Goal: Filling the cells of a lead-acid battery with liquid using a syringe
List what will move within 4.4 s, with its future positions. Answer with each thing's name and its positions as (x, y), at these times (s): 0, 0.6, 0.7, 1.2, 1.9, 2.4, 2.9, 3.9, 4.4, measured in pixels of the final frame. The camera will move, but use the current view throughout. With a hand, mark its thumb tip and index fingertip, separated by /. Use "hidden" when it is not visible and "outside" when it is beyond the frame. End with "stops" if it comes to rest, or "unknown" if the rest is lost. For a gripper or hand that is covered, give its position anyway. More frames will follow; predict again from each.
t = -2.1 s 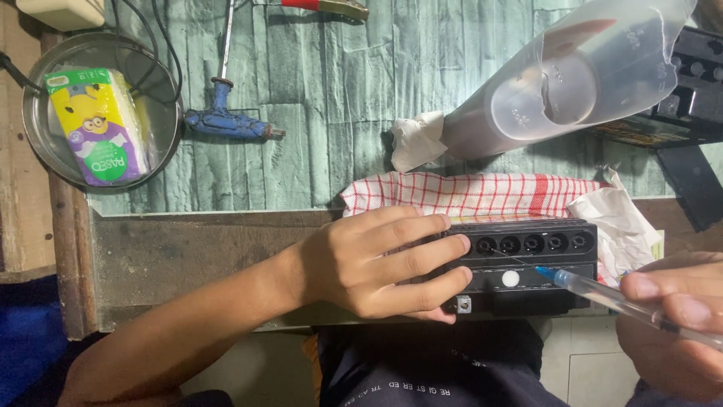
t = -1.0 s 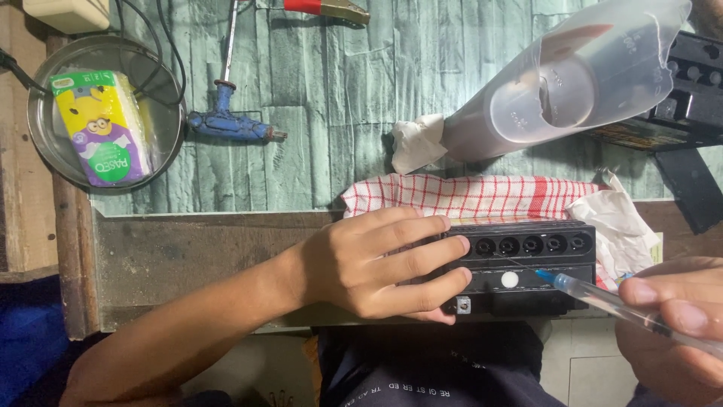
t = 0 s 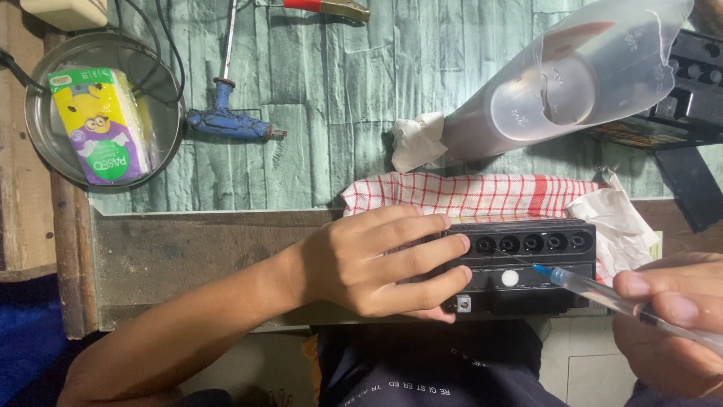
clear plastic syringe with blue needle hub: (636, 311) (639, 312) (639, 312) (637, 314) (652, 341) (660, 356) (633, 326) (655, 377) (674, 365)
left hand: (459, 320)/(461, 272) (459, 319)/(462, 273) (459, 319)/(462, 273) (460, 319)/(462, 271) (462, 331)/(468, 278) (460, 323)/(487, 242) (465, 300)/(487, 219) (464, 292)/(483, 210) (466, 286)/(482, 209)
right hand: (658, 292)/(612, 318) (650, 292)/(663, 335) (649, 294)/(663, 335) (642, 290)/(659, 336) (690, 344)/(623, 301) outside/(609, 321) (591, 321)/(606, 280) outside/(610, 323) outside/(632, 315)

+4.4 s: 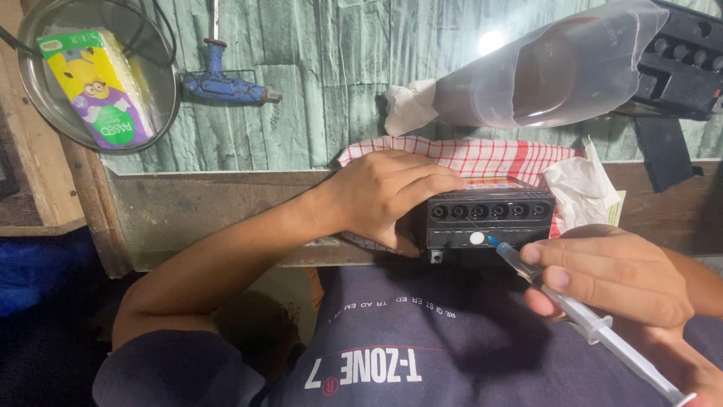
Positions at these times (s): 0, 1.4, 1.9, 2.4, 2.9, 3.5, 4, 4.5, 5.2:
clear plastic syringe with blue needle hub: (580, 314) (580, 317) (570, 316) (571, 317) (565, 318) (559, 316) (555, 314) (551, 310) (548, 306)
right hand: (705, 394)/(562, 278) (531, 291)/(557, 275) (523, 295)/(553, 278) (527, 291)/(562, 284) (525, 296)/(550, 285) (524, 298)/(549, 285) (520, 299)/(547, 287) (515, 302)/(616, 374) (515, 300)/(616, 366)

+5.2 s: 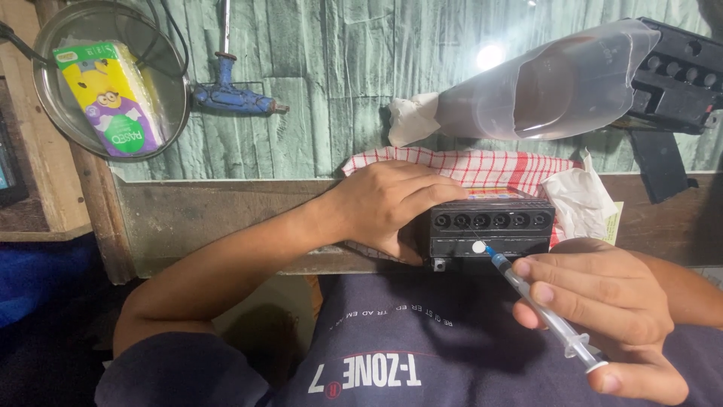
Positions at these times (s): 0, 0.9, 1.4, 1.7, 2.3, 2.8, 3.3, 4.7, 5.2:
clear plastic syringe with blue needle hub: (546, 311) (656, 253) (670, 255) (684, 260) (625, 292) (591, 263) (584, 268) (621, 246) (582, 323)
left hand: (440, 261)/(460, 197) (442, 262)/(463, 196) (449, 248)/(463, 196) (451, 253)/(464, 195) (449, 266)/(451, 192) (517, 283)/(510, 256) (600, 287)/(600, 243) (700, 360)/(677, 330) outside/(553, 277)
right hand: (513, 306)/(611, 369) (658, 268)/(672, 248) (722, 295)/(686, 241) (680, 243)/(683, 234) (590, 293)/(669, 304) (547, 263)/(614, 251) (553, 282)/(554, 234) (531, 191)/(577, 209) outside/(653, 145)

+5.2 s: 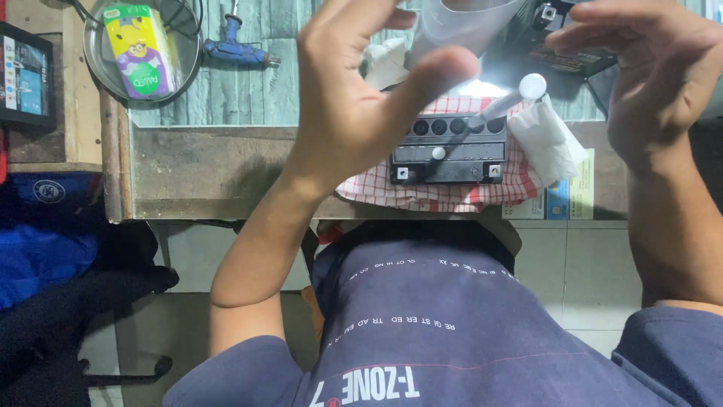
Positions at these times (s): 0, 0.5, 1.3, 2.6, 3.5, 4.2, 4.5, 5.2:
clear plastic syringe with blue needle hub: (500, 105) (500, 105) (490, 108) (501, 111) (508, 98) (514, 94) stops
left hand: (467, 85)/(445, 14) (447, 65)/(455, 57) (453, 116)/(478, 107) (488, 139)/(484, 116) (483, 133)/(484, 118) stops
right hand: (697, 49)/(574, 21) (573, 101)/(523, 70) (470, 124)/(480, 107) (501, 109)/(501, 99) (518, 68)/(515, 72) (550, 51)/(531, 59) (553, 64)/(533, 61) (551, 59)/(531, 58)

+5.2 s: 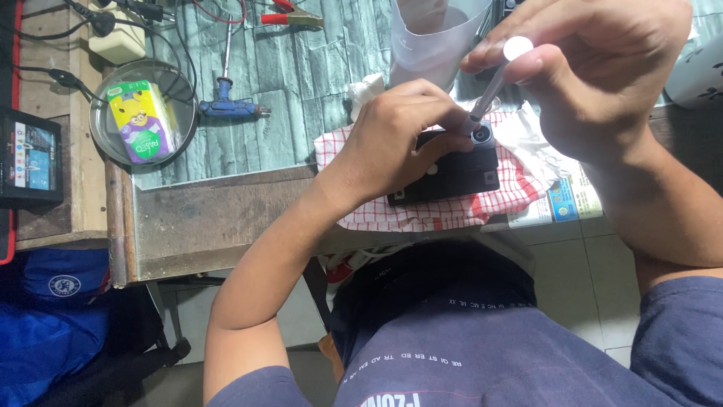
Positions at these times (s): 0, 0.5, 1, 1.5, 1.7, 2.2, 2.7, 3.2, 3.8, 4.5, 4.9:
right hand: (514, 50)/(497, 57) (519, 48)/(501, 59) (524, 52)/(503, 59) (529, 53)/(506, 59) (530, 54)/(504, 60) (527, 55)/(507, 60) (531, 56)/(507, 59) (500, 101)/outside (479, 71)/(482, 79) (533, 40)/(527, 40) (531, 40)/(530, 38)

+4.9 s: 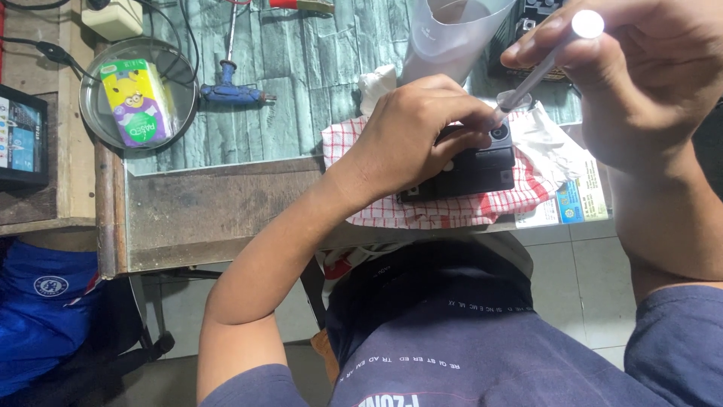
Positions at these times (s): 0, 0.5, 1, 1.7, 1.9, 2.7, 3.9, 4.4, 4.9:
right hand: (572, 32)/(569, 30) (577, 33)/(589, 27) (569, 23)/(554, 32) (580, 20)/(565, 44) (580, 26)/(567, 35) (577, 27)/(567, 39) (583, 29)/(580, 22) (554, 42)/(555, 46) (541, 48)/(549, 50)

